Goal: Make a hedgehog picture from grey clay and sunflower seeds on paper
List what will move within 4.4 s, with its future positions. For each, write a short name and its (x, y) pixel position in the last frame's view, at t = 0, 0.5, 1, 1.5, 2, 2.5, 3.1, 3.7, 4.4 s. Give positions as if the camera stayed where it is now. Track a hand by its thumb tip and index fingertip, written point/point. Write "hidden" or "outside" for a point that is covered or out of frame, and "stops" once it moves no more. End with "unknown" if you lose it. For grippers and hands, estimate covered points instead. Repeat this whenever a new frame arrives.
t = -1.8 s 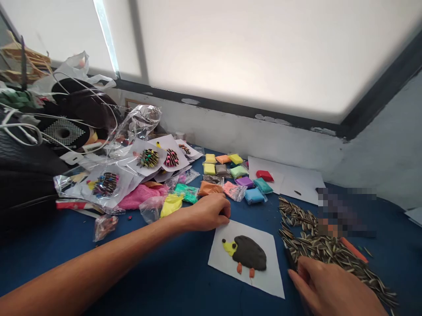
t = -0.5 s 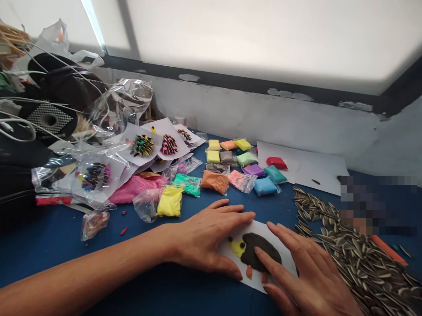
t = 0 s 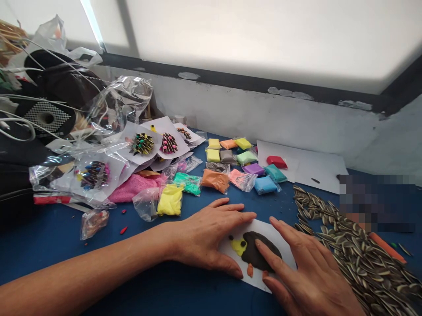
right hand: (271, 269)/(260, 243) (270, 270)/(263, 242) (276, 274)/(266, 244) (278, 274)/(271, 245) (282, 276)/(274, 249) (281, 286)/(275, 254) (278, 277)/(268, 244) (285, 287)/(275, 251) (285, 288)/(277, 252)

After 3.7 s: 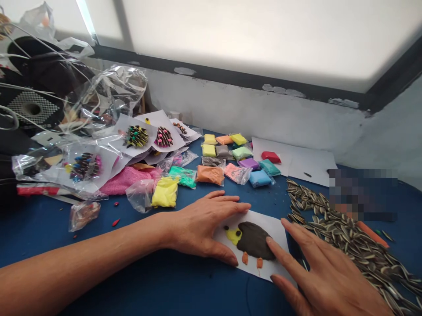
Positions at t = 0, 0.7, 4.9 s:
left hand: (241, 267)/(251, 209) (241, 267)/(251, 209) (246, 212)/(246, 204)

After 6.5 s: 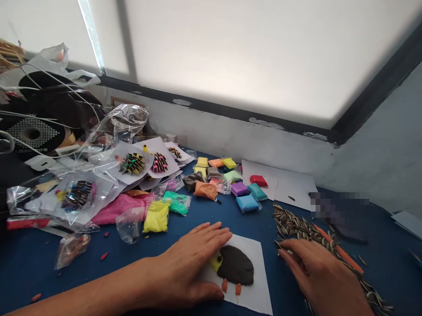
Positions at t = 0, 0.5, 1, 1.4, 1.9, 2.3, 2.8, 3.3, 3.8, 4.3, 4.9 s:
striped sunflower seed: hidden hidden (252, 257) (228, 253) (223, 254) stops
striped sunflower seed: hidden hidden hidden hidden hidden hidden hidden hidden (259, 235) (236, 241) (223, 249)
left hand: (219, 303)/(233, 236) (217, 305)/(231, 237) (224, 309)/(228, 236) stops
right hand: (283, 248)/(281, 247) (273, 239)/(273, 242) (259, 264)/(254, 260) (238, 254)/(231, 258) (230, 257)/(225, 261) (230, 257)/(224, 263) (233, 253)/(227, 261) unknown

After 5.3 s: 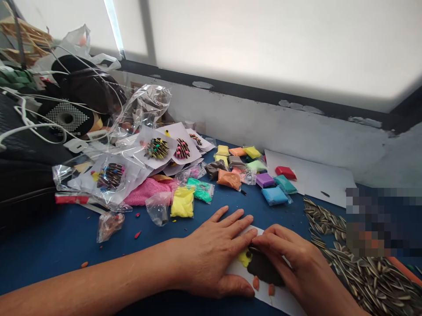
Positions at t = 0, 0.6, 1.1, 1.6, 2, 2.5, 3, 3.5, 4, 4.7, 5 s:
striped sunflower seed: hidden hidden hidden hidden (308, 235) (281, 238) (263, 242) (258, 242) (259, 243) stops
right hand: (263, 244)/(252, 251) (269, 240)/(256, 242) unknown

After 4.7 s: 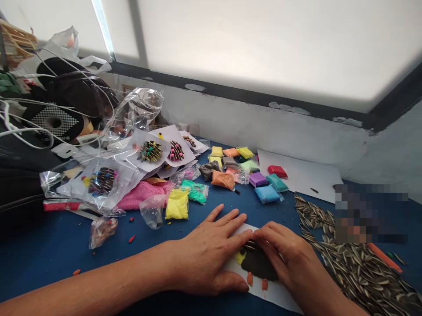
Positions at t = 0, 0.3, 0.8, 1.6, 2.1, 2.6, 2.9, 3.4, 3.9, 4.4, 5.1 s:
striped sunflower seed: hidden hidden hidden (296, 240) (286, 233) (261, 240) stops
right hand: (258, 237)/(249, 246) (273, 232)/(264, 235) (303, 235)/(301, 239) (295, 234)/(294, 236) (284, 238)/(279, 232) (271, 243)/(263, 244) (267, 242)/(259, 244) (266, 241)/(258, 244) (265, 238)/(256, 243) (272, 246)/(257, 239) (302, 229)/(294, 226)

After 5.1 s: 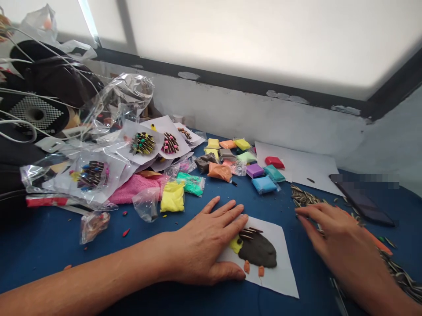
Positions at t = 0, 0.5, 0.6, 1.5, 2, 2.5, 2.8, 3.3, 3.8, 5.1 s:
striped sunflower seed: hidden (300, 216) (301, 216) (285, 235) (266, 239) (260, 237) (260, 236) (261, 236) (258, 234) (259, 232)
right hand: (299, 218)/(291, 215) (305, 218)/(300, 220) (305, 218)/(303, 224) (287, 238)/(280, 234) (277, 242)/(269, 244) (269, 237)/(263, 242) (270, 238)/(264, 241) (270, 237)/(265, 241) (267, 235)/(261, 240) (270, 238)/(258, 229)

